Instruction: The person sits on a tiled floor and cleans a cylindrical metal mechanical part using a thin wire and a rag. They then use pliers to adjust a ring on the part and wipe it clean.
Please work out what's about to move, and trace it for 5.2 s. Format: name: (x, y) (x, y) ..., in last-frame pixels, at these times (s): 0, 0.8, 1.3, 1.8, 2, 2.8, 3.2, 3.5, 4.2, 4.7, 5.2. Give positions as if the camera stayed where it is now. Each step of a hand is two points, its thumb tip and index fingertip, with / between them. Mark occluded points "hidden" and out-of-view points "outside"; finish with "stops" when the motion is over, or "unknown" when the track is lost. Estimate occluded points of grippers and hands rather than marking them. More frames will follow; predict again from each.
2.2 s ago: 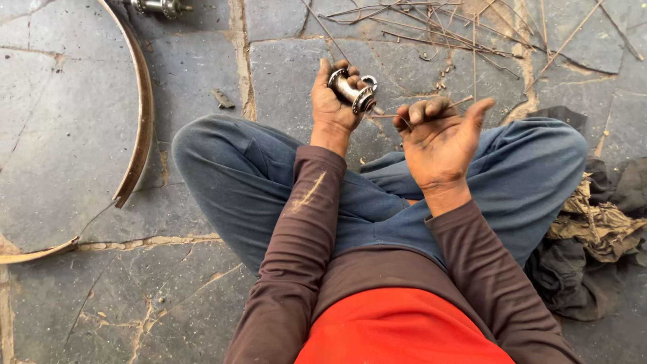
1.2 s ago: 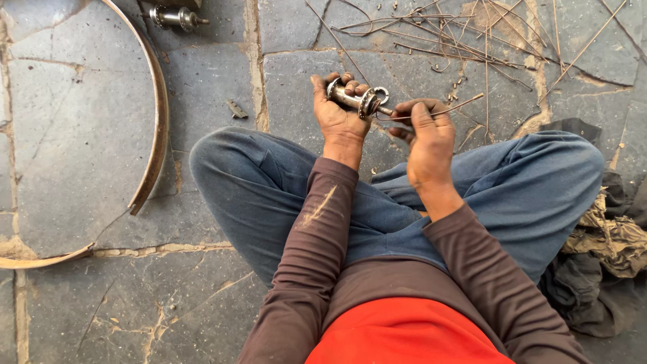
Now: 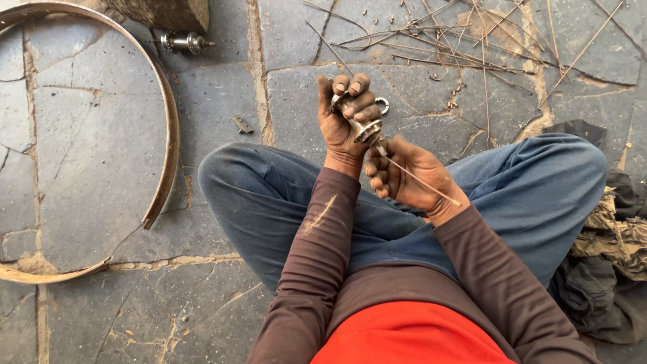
silver bicycle wheel hub: (354, 116) (359, 110) (348, 117) (354, 110) (355, 117) (353, 115) (355, 119) (348, 109) (377, 136) (398, 144) (417, 177)
thin bent wire spoke: (417, 179) (414, 167) (398, 169) (398, 169) (400, 175) (404, 179) (415, 180) (410, 145) (407, 175) (452, 164) (479, 199)
left hand: (318, 77)/(339, 92) (324, 70)/(350, 84) (316, 88)/(336, 97) (327, 74)/(350, 84) (338, 78)/(351, 92) (331, 76)/(346, 89) (325, 76)/(340, 91) (318, 85)/(337, 85) (356, 105)/(372, 113) (397, 112)/(387, 120) (429, 161)/(417, 156)
right hand: (398, 138)/(371, 155) (406, 143)/(386, 144) (394, 158)/(380, 152) (403, 168)/(387, 164) (393, 157)/(379, 153) (418, 204)/(403, 169) (407, 189)/(383, 166) (444, 143)/(390, 164) (428, 182)/(415, 202) (507, 144)/(459, 168) (525, 194)/(475, 216)

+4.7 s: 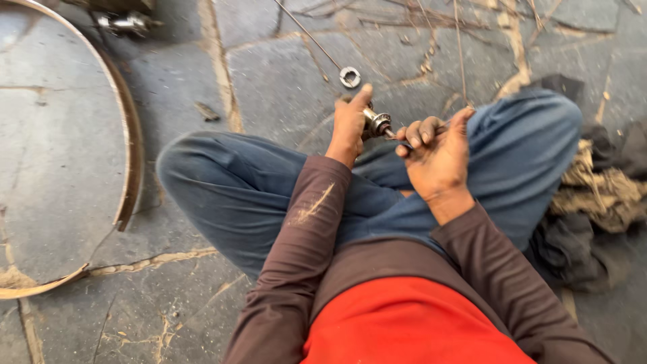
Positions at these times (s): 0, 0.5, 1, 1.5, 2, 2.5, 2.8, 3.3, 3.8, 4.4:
silver bicycle wheel hub: (371, 117) (393, 151) (401, 153) (404, 151) (399, 131) (397, 75) (397, 73) (395, 92) (390, 85) (389, 85)
thin bent wire spoke: (423, 136) (451, 172) (435, 183) (433, 194) (470, 137) (493, 47) (489, 48) (524, 45) (512, 27) (512, 67)
left hand: (366, 83)/(357, 93) (404, 133)/(392, 129) (404, 130)/(396, 139) (405, 127)/(393, 131) (399, 102)/(393, 116) (397, 92)/(383, 66) (397, 90)/(383, 58) (406, 115)/(401, 85) (405, 99)/(388, 89) (400, 102)/(389, 79)
right hand: (477, 110)/(430, 140) (496, 163)/(448, 189) (485, 170)/(450, 198) (486, 185)/(457, 215) (542, 113)/(490, 143) (551, 22)/(507, 32) (460, 52)/(452, 56) (460, 38)/(444, 62) (408, 88)/(414, 61) (451, 53)/(433, 40)

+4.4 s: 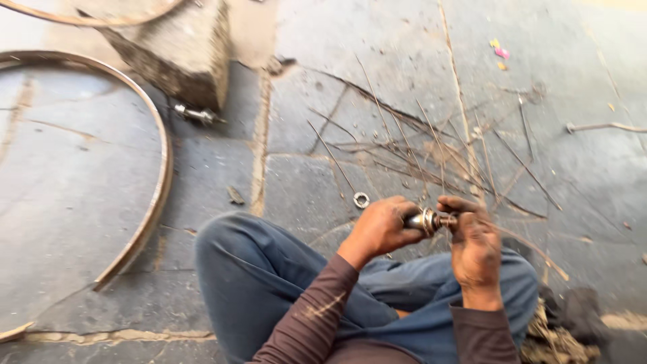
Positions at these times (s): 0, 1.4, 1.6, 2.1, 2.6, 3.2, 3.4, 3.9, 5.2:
silver bicycle wheel hub: (418, 220) (340, 187) (343, 188) (344, 210) (357, 213) (347, 201) (343, 198) (347, 197) (352, 202)
thin bent wire spoke: (508, 234) (384, 238) (389, 242) (370, 262) (375, 268) (385, 273) (381, 263) (382, 263) (367, 260)
left hand: (425, 234)/(417, 217) (319, 165)/(328, 166) (324, 167)/(334, 168) (329, 180)/(339, 187) (342, 180)/(352, 189) (318, 165)/(331, 179) (317, 163)/(331, 176) (319, 161)/(333, 174) (327, 160)/(342, 176)
right hand: (469, 214)/(455, 202) (434, 223)/(397, 236) (436, 242)/(395, 246) (393, 256)/(379, 274) (368, 291)/(372, 297) (383, 269)/(365, 260) (372, 269)/(362, 258) (385, 250)/(371, 257) (376, 258)/(364, 269)

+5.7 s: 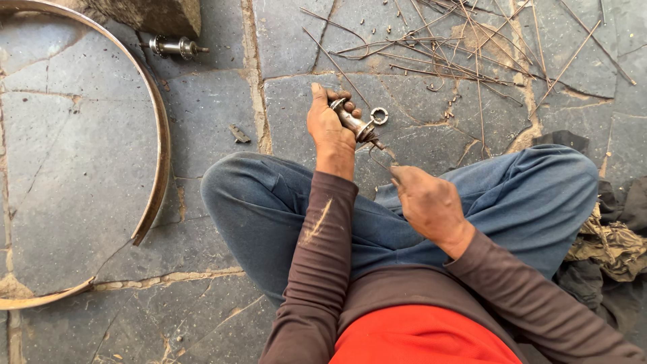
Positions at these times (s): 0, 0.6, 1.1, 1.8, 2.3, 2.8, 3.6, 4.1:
silver bicycle wheel hub: (352, 121) (352, 121) (328, 111) (344, 118) (342, 117) (342, 122) (349, 119) (350, 125)
thin bent wire spoke: (389, 167) (392, 157) (391, 145) (377, 173) (389, 154) (380, 173) (391, 149) (380, 162)
left hand: (311, 85)/(330, 97) (309, 80)/(329, 94) (284, 86)/(304, 92) (302, 81)/(322, 93) (300, 84)/(318, 94) (306, 85)/(324, 97) (314, 83)/(329, 96) (312, 87)/(331, 99)
right hand: (396, 182)/(393, 169) (390, 173)/(389, 170) (397, 146)/(390, 142) (378, 185)/(367, 190) (391, 172)/(382, 165) (385, 187)/(388, 178) (395, 160)/(389, 155) (387, 182)/(383, 174)

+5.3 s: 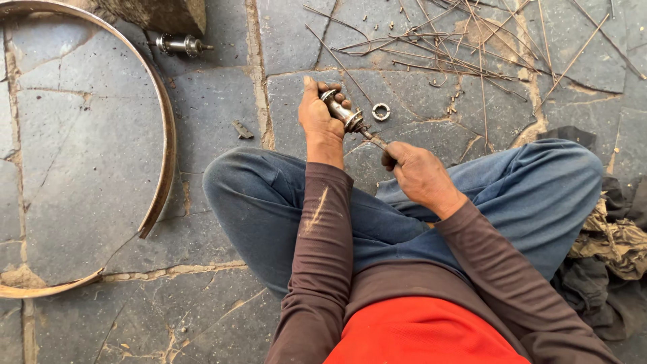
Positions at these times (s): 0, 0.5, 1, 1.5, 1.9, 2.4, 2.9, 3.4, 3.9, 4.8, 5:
silver bicycle wheel hub: (342, 111) (346, 107) (339, 102) (339, 99) (337, 97) (360, 123) (361, 121) (374, 120) (376, 153) (376, 111) (371, 109)
thin bent wire spoke: (384, 149) (379, 154) (396, 154) (377, 126) (376, 142) (391, 163) (385, 168) (386, 159) (388, 184) (397, 182) (395, 181)
left hand: (304, 79)/(320, 89) (311, 70)/(327, 84) (307, 69)/(322, 80) (311, 82)/(324, 85) (308, 82)/(321, 83) (333, 98)/(345, 103) (336, 91)/(351, 96) (360, 91)/(372, 103) (376, 125)/(374, 130) (350, 80)/(380, 80) (348, 80)/(371, 79)
right hand: (399, 163)/(389, 161) (374, 154)/(363, 149) (418, 180)/(409, 185) (417, 109)/(389, 128) (402, 140)/(363, 135) (414, 158)/(405, 185) (407, 176)/(400, 191) (427, 161)/(411, 180) (385, 208)/(391, 212) (374, 244)/(388, 220) (369, 245)/(382, 220)

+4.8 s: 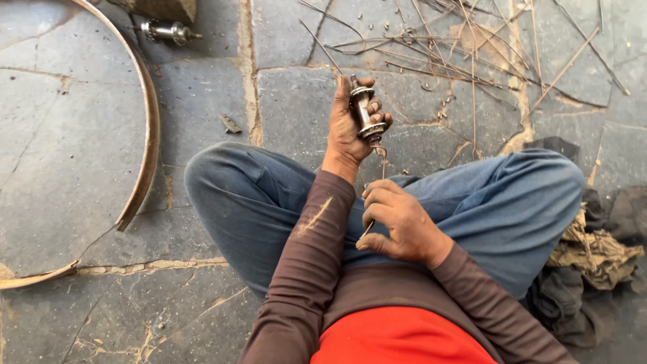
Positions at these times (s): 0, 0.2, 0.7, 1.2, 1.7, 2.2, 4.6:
silver bicycle wheel hub: (365, 113) (360, 110) (347, 103) (335, 109) (362, 116) (371, 59) outside
thin bent wire spoke: (382, 187) (380, 185) (375, 172) (372, 174) (389, 186) (394, 119) hidden
left hand: (340, 80)/(371, 82) (338, 80)/(361, 80) (323, 74)/(344, 73) (308, 76)/(326, 78) (337, 82)/(359, 81) (356, 24)/(371, 12) outside
right hand: (356, 248)/(371, 225) (351, 249)/(365, 224) (348, 236)/(356, 215) (375, 200)/(382, 185) (379, 156)/(386, 143) (401, 117)/(393, 110) unknown

